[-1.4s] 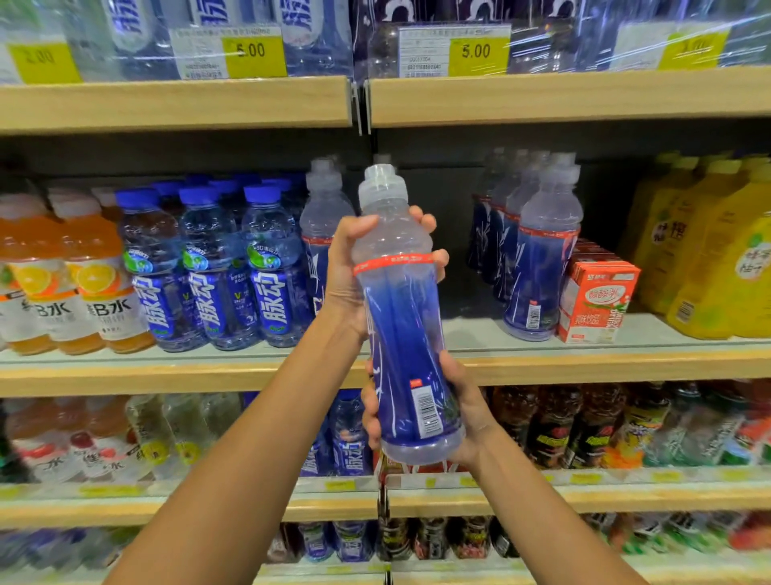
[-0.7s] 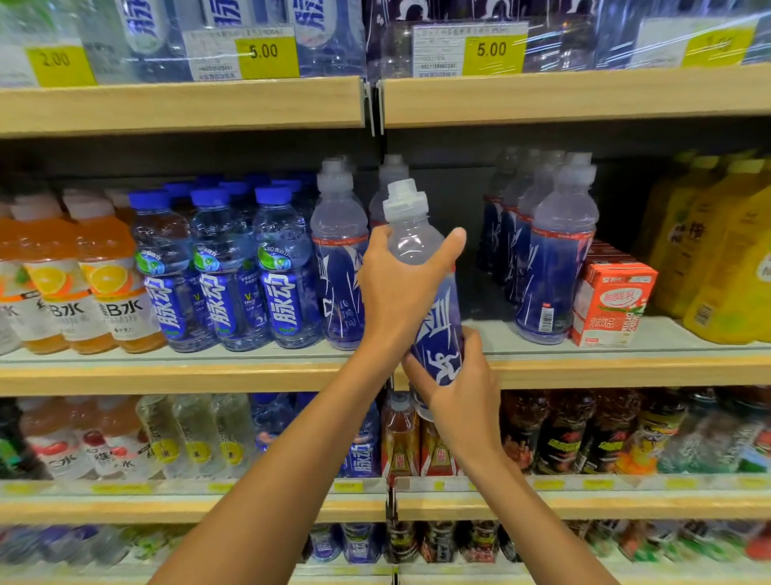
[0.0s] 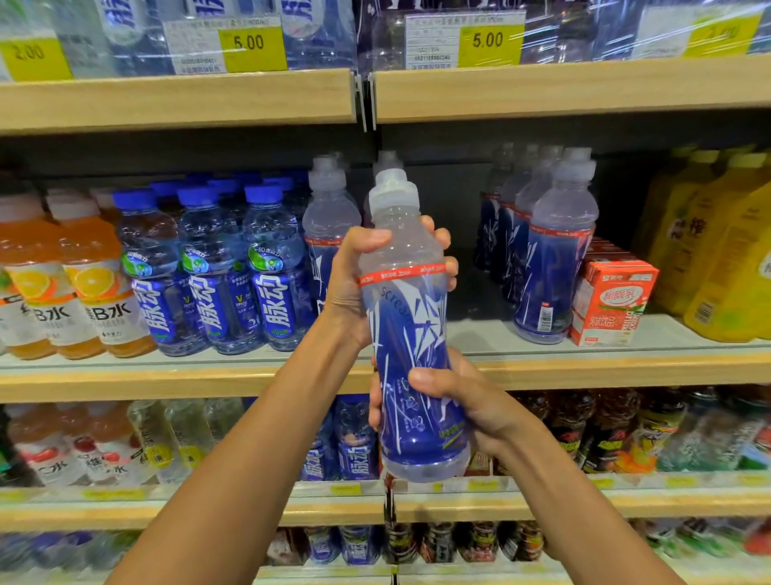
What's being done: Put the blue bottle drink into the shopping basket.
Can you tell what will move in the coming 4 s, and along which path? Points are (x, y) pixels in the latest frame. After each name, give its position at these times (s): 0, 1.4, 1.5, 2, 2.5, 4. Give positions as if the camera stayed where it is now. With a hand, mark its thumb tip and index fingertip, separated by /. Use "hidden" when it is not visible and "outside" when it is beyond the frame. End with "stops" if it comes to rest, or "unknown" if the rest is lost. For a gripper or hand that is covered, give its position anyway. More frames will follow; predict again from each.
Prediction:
blue sports drink bottle with white cap: (410, 332) (391, 259) stops
blue sports drink bottle with white cap: (489, 215) (489, 215) (489, 215) (489, 215) (489, 215) (470, 227)
left hand: (407, 237)/(445, 229) (365, 376)/(370, 357) (366, 377)/(372, 357) (375, 370)/(375, 352) (472, 371)/(463, 358) (477, 268)/(451, 259)
right hand: (391, 382)/(371, 364) (364, 299)/(402, 269) (364, 298)/(403, 267) (376, 302)/(406, 281) (495, 356)/(495, 350) (546, 358)/(534, 350)

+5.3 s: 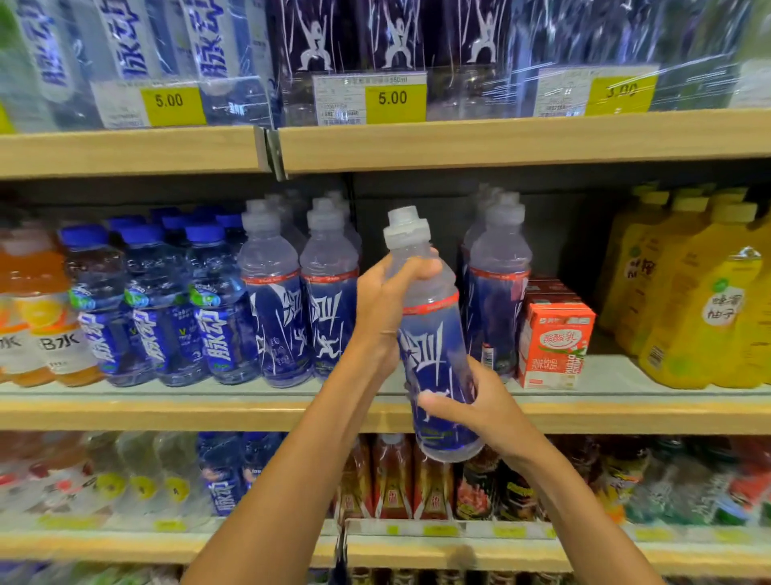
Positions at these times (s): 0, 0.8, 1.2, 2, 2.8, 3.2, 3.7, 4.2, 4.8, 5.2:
blue sports drink bottle with white cap: (430, 338) (451, 330) (438, 343) (459, 335) (414, 341) (393, 337) (410, 290) (388, 270) stops
left hand: (444, 271)/(438, 257) (451, 251)/(438, 254) (452, 261)/(437, 260) (426, 244)/(436, 277) (421, 251)/(444, 252) (397, 251)/(437, 263) (387, 403)/(386, 385) (391, 415)/(393, 390) (411, 414)/(405, 387) (425, 415)/(413, 386)
right hand: (418, 397)/(418, 358) (416, 396)/(461, 357) (437, 402)/(443, 364) (424, 393)/(452, 360) (426, 406)/(395, 377) (380, 397)/(383, 362) (396, 330)/(424, 322) (372, 310)/(406, 290) (464, 335)/(484, 312) (466, 303)/(530, 277)

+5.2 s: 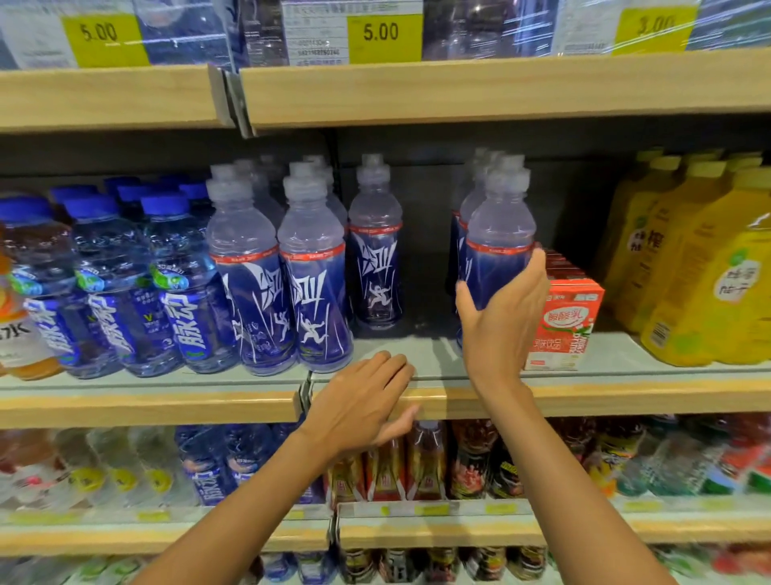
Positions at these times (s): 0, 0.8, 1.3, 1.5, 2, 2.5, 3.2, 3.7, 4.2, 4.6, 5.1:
blue sports drink bottle with white cap: (498, 256) (489, 262) (475, 303) (438, 342) (407, 364) (416, 354) (420, 319) (433, 337) (542, 404) outside outside
left hand: (419, 401)/(406, 370) (418, 400)/(406, 371) (396, 316)/(409, 315) (426, 256)/(444, 264) (428, 289)/(440, 274) (416, 249)/(448, 265) (441, 252)/(439, 240) (464, 274)/(471, 244) (592, 414)/(581, 353) outside outside
right hand: (463, 282)/(533, 252) (450, 299)/(502, 279) (428, 345)/(479, 302) (393, 393)/(435, 336) (428, 443)/(383, 395) (407, 436)/(394, 392) (412, 389)/(420, 342) (418, 420)/(403, 380) (485, 475)/(495, 436) outside outside

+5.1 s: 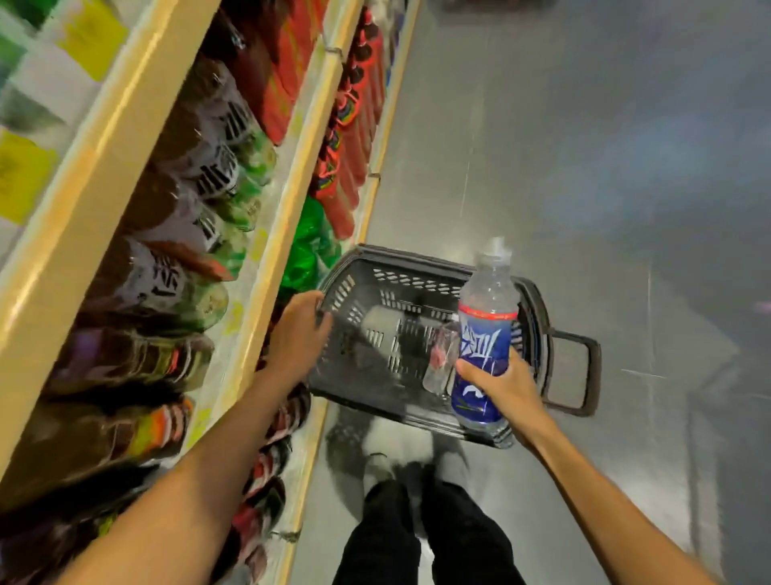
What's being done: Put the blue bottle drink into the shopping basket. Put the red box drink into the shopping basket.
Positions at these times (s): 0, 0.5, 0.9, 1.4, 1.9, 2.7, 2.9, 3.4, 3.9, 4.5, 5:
blue sports drink bottle with white cap: (485, 340) (393, 333) (383, 332) (373, 333) (373, 333) hidden hidden hidden hidden hidden hidden
left hand: (329, 310)/(323, 298) (330, 293)/(322, 268) (328, 292)/(324, 268) (319, 312)/(314, 297) (273, 436)/(296, 440) unknown
right hand: (455, 367)/(468, 347) (379, 350)/(391, 342) (371, 354)/(384, 340) (387, 351)/(387, 356) (459, 441)/(439, 464) unknown

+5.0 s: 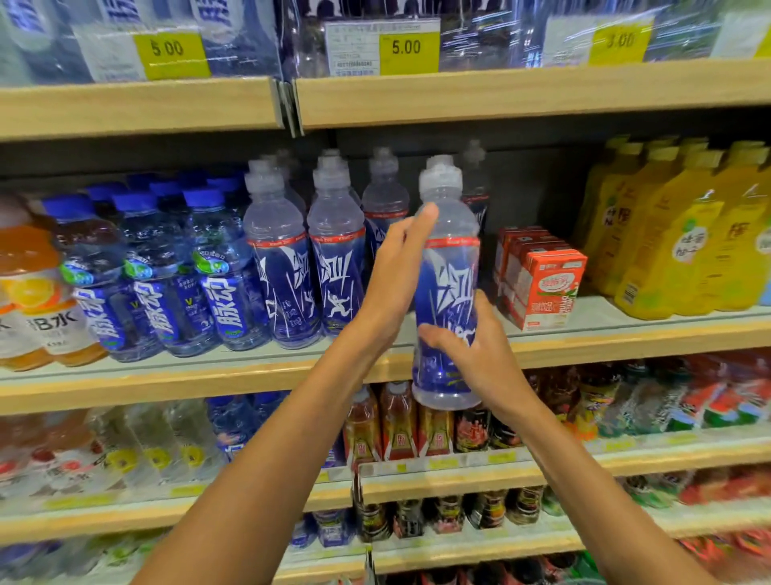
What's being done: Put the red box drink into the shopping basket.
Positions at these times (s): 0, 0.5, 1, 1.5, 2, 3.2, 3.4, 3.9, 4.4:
blue sports drink bottle with white cap: (446, 287) (402, 301) (373, 312) (336, 308) (241, 344) (424, 255) (414, 245) (387, 235) (389, 234)
left hand: (436, 210)/(442, 222) (403, 214)/(422, 234) (371, 218)/(409, 233) (384, 223)/(367, 225) (301, 227)/(368, 225) (389, 344)/(384, 330) (391, 360)/(388, 343) stops
right hand: (418, 327)/(438, 294) (448, 313)/(391, 326) (379, 370)/(355, 364) (335, 370)/(381, 340) (344, 379)/(308, 376) (401, 305)/(416, 276) (394, 290)/(410, 270) (371, 280)/(403, 257) (387, 290)/(401, 275)

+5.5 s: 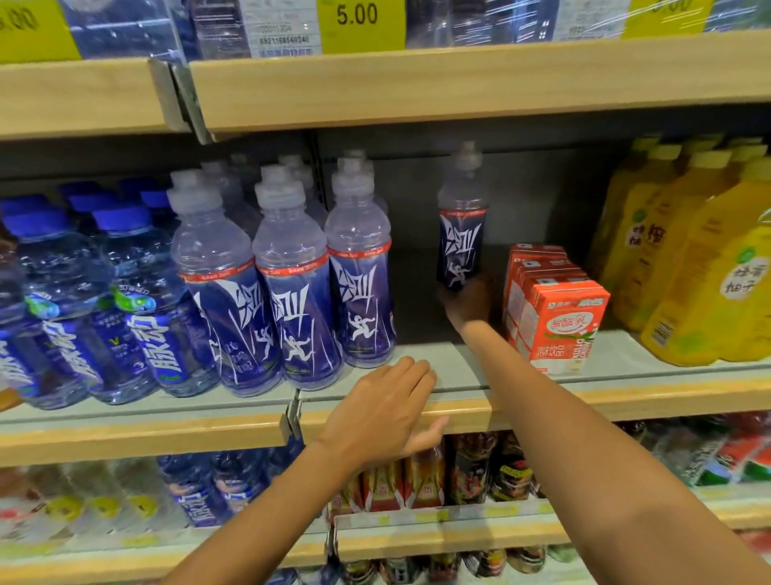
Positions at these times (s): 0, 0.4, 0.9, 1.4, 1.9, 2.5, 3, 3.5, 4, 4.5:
blue sports drink bottle with white cap: (460, 229) (466, 241) (455, 301) (446, 359) (464, 384) (428, 330) (410, 331) (400, 366) (426, 308) (376, 292)
left hand: (450, 414)/(432, 379) (449, 413)/(431, 378) (408, 276)/(426, 280) (469, 266)/(457, 271) (461, 264)/(513, 274) (442, 243)/(430, 241) (437, 240)/(416, 229) (388, 243)/(452, 244) (344, 317)/(357, 313) (352, 419)/(355, 396)
right hand: (437, 287)/(475, 269) (433, 301)/(469, 280) (425, 381)/(451, 343) (458, 406)/(433, 380) (494, 414)/(401, 442) (422, 401)/(420, 367) (396, 415)/(422, 371) (405, 473)/(367, 398) (389, 388)/(408, 338) (349, 357)/(388, 310)

